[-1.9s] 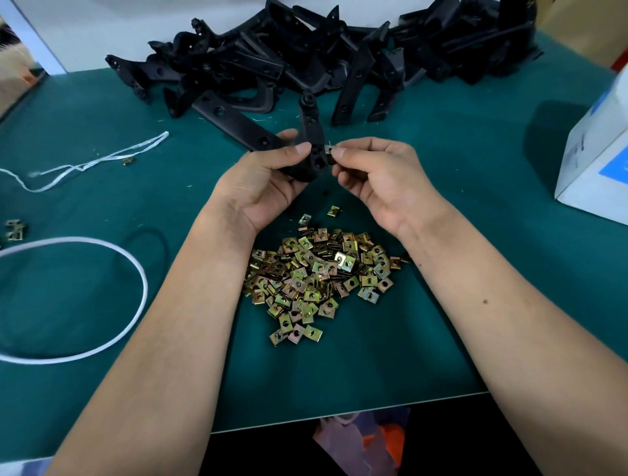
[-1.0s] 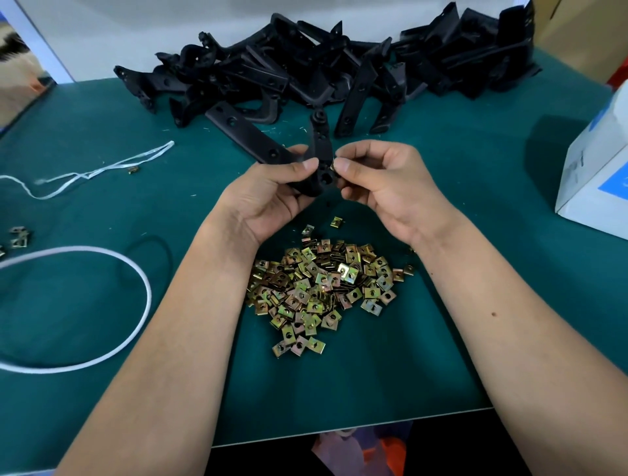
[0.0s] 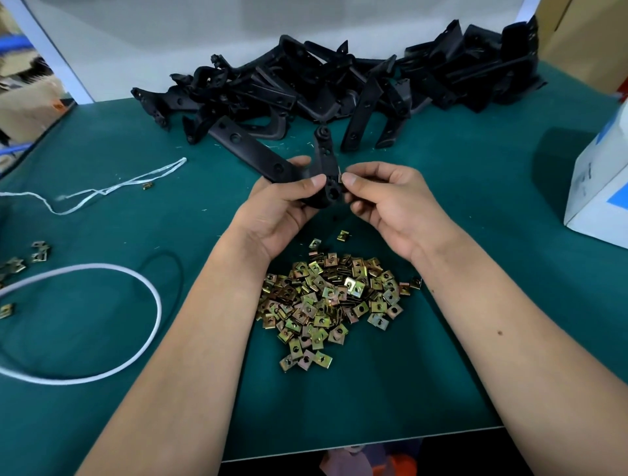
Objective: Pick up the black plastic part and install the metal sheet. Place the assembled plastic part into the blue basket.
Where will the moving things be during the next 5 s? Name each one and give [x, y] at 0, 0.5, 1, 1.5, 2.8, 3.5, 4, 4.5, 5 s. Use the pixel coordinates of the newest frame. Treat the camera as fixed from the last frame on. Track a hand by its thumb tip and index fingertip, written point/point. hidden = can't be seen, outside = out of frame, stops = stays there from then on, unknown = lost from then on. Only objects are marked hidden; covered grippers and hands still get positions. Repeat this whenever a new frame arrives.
black plastic bracket: [287, 174] [289, 172] [291, 171] [294, 169] [273, 167] [293, 170] [292, 170] [295, 171] [301, 174]
brass metal clip: [341, 179] [340, 181] [340, 174] [341, 177] [315, 194] [334, 200] [333, 197] [336, 198] [340, 207]
brass metal clip: [343, 236] [343, 236] [343, 236] [343, 236] [340, 192] [357, 159] [347, 164] [347, 167] [344, 173]
left hand: [324, 182]/[312, 160] [322, 180]/[312, 160] [322, 173]/[313, 159] [328, 174]/[315, 158] [317, 164]/[294, 168] [335, 166]/[318, 166] [333, 165]/[318, 165] [335, 169]/[318, 169] [341, 176]/[322, 172]
right hand: [342, 183]/[342, 176] [342, 185]/[345, 181] [341, 179]/[344, 177] [344, 181]/[349, 177] [345, 188]/[348, 185] [354, 170]/[351, 155] [349, 170]/[349, 166] [348, 174]/[350, 165] [349, 178]/[357, 161]

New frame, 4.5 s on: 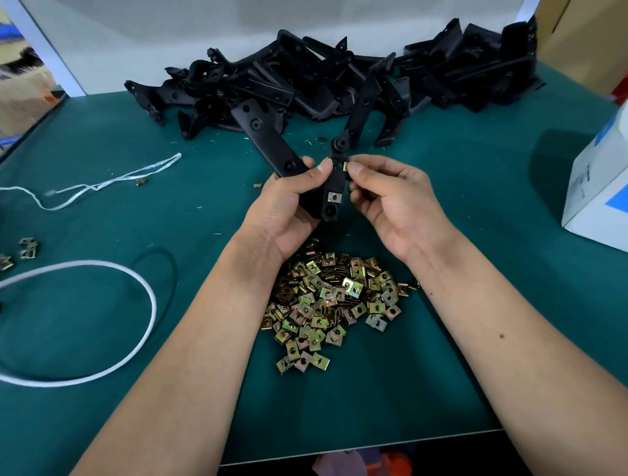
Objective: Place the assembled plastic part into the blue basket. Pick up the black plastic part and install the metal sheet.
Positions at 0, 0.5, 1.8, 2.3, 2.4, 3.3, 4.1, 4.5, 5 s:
black plastic bracket: [293, 169] [299, 172] outside outside hidden hidden hidden hidden hidden
black plastic bracket: hidden hidden hidden hidden hidden [372, 104] [271, 102] [242, 144] [202, 142]
left hand: [334, 168]/[317, 167] [340, 175]/[321, 170] outside outside outside [353, 151]/[355, 139] [271, 129]/[257, 118] [220, 113]/[236, 101] [216, 118]/[215, 112]
right hand: [347, 173]/[349, 164] [347, 177]/[356, 160] outside outside outside [368, 149]/[394, 125] [281, 111]/[295, 100] [309, 215]/[304, 204] [319, 213]/[322, 209]

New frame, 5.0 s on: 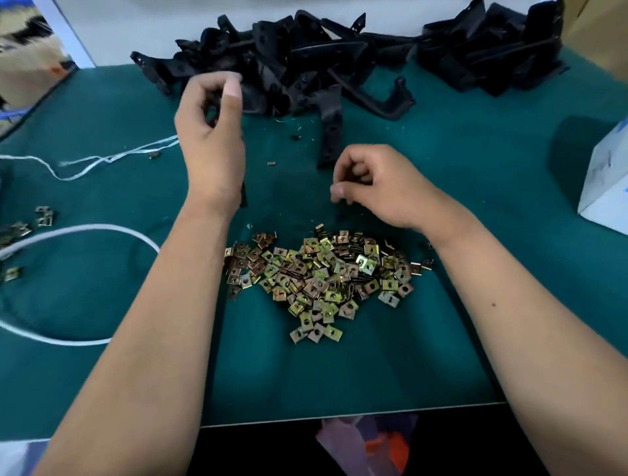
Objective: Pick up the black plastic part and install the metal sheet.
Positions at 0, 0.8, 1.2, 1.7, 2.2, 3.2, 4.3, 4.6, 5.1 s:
black plastic bracket: [221, 113] [302, 155] [311, 162] [320, 163] [320, 164] [302, 152] [317, 166] [319, 164] [325, 161]
brass metal clip: [335, 196] [340, 158] [350, 162] [349, 161] [348, 164] [327, 150] [339, 174] [340, 170] [345, 163]
left hand: [237, 88]/[235, 83] [330, 171]/[295, 118] [342, 177]/[312, 126] [347, 181]/[312, 128] [346, 181]/[312, 128] [330, 158]/[285, 113] [348, 206]/[332, 117] [346, 192]/[290, 91] [355, 183]/[310, 106]
right hand: [334, 191]/[337, 187] [347, 160]/[338, 160] [356, 160]/[363, 161] [354, 161]/[351, 156] [351, 164]/[349, 160] [355, 141]/[345, 146] [353, 155]/[342, 169] [339, 162]/[342, 174] [346, 155]/[346, 166]

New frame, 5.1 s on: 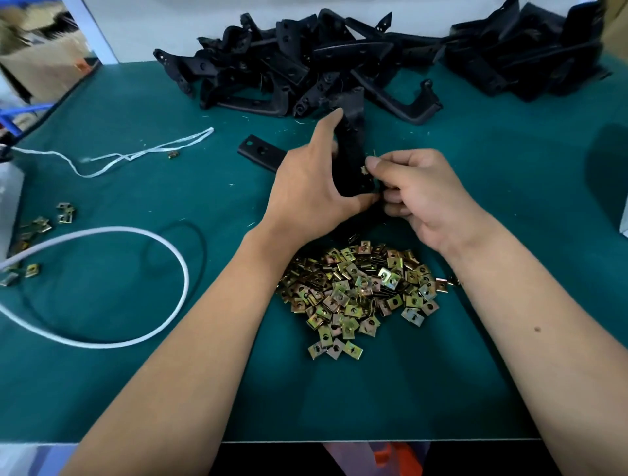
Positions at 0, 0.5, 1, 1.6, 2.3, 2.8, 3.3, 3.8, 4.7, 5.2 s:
black plastic bracket: [345, 167] [154, 148] [38, 131] [274, 134] [337, 172] [338, 174] [354, 180] [359, 182] [242, 101] [151, 87]
brass metal clip: [365, 169] hidden hidden [93, 233] stops
brass metal clip: hidden hidden hidden hidden [378, 163] [371, 168] [383, 155] [375, 158] [213, 184] [125, 199]
left hand: [376, 190]/[332, 109] [200, 139]/[145, 140] [92, 115]/[21, 123] [315, 149]/[236, 94] [370, 206]/[323, 118] [371, 206]/[328, 118] [384, 223]/[357, 118] [387, 225]/[362, 120] [298, 121]/[205, 61] [216, 91]/[89, 65]
right hand: [368, 161]/[367, 172] [295, 151]/[304, 166] [119, 213]/[118, 212] [328, 155]/[342, 146] [381, 169]/[376, 156] [374, 162]/[376, 169] [388, 146]/[387, 160] [381, 147]/[383, 168] [340, 175]/[343, 180] [232, 199]/[226, 193]

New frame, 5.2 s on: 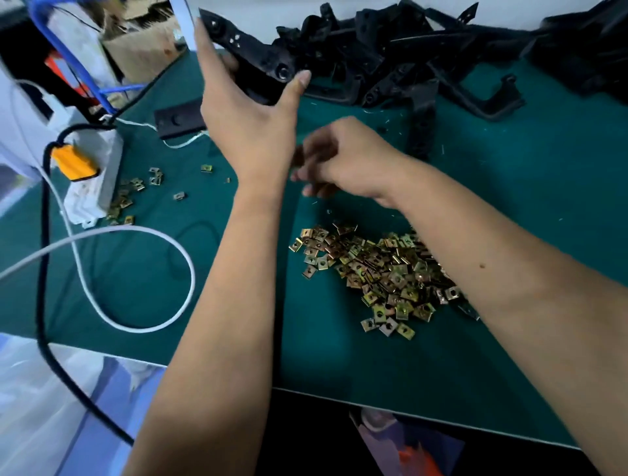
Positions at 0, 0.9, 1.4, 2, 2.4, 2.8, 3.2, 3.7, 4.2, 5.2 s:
black plastic bracket: [250, 67] [384, 146] [398, 156] [397, 156] [397, 154] [404, 158] [405, 158] [405, 155] [407, 148] [254, 122]
brass metal clip: hidden [433, 173] [436, 160] [433, 162] [427, 162] [430, 167] [434, 167] [422, 165] [422, 159] [163, 214]
left hand: [306, 72]/[203, 44] [413, 175]/[368, 95] [426, 193]/[395, 103] [427, 194]/[394, 103] [429, 193]/[396, 102] [433, 199]/[408, 104] [436, 198]/[410, 101] [435, 194]/[409, 97] [437, 187]/[410, 84] [305, 130]/[251, 116]
right hand: [303, 177]/[297, 170] [431, 184]/[423, 169] [441, 166]/[439, 153] [437, 171]/[435, 153] [438, 173]/[441, 151] [435, 175]/[437, 153] [439, 172]/[441, 153] [428, 164]/[429, 164] [427, 158]/[425, 164] [301, 261]/[303, 250]

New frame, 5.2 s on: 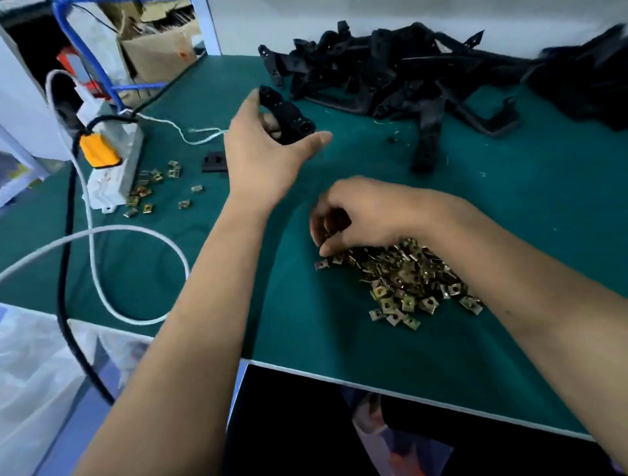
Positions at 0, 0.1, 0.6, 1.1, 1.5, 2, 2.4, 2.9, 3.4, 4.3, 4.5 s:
black plastic bracket: [285, 123] [322, 132] [405, 142] [422, 160] [425, 162] [428, 165] [428, 167] [438, 172] [407, 150] [437, 170] [441, 173]
brass metal clip: hidden hidden hidden [537, 132] [483, 154] [459, 170] [454, 173] [450, 182] [422, 155] [455, 179] [459, 183]
brass metal clip: hidden hidden hidden hidden hidden hidden hidden hidden [445, 214] [482, 161] [477, 160]
left hand: [332, 134]/[281, 118] [363, 142]/[303, 110] [438, 167]/[389, 101] [453, 195]/[419, 112] [453, 195]/[421, 111] [450, 201]/[432, 110] [450, 201]/[432, 111] [456, 214]/[448, 116] [436, 182]/[399, 97] [465, 213]/[445, 117] [469, 217]/[452, 120]
right hand: [319, 255]/[321, 244] [353, 244]/[357, 237] [485, 165]/[479, 159] [538, 133]/[539, 133] [489, 153]/[490, 155] [460, 177]/[457, 167] [456, 178]/[458, 172] [454, 186]/[473, 166] [440, 207]/[444, 200] [477, 170]/[480, 157] [481, 165]/[484, 155]

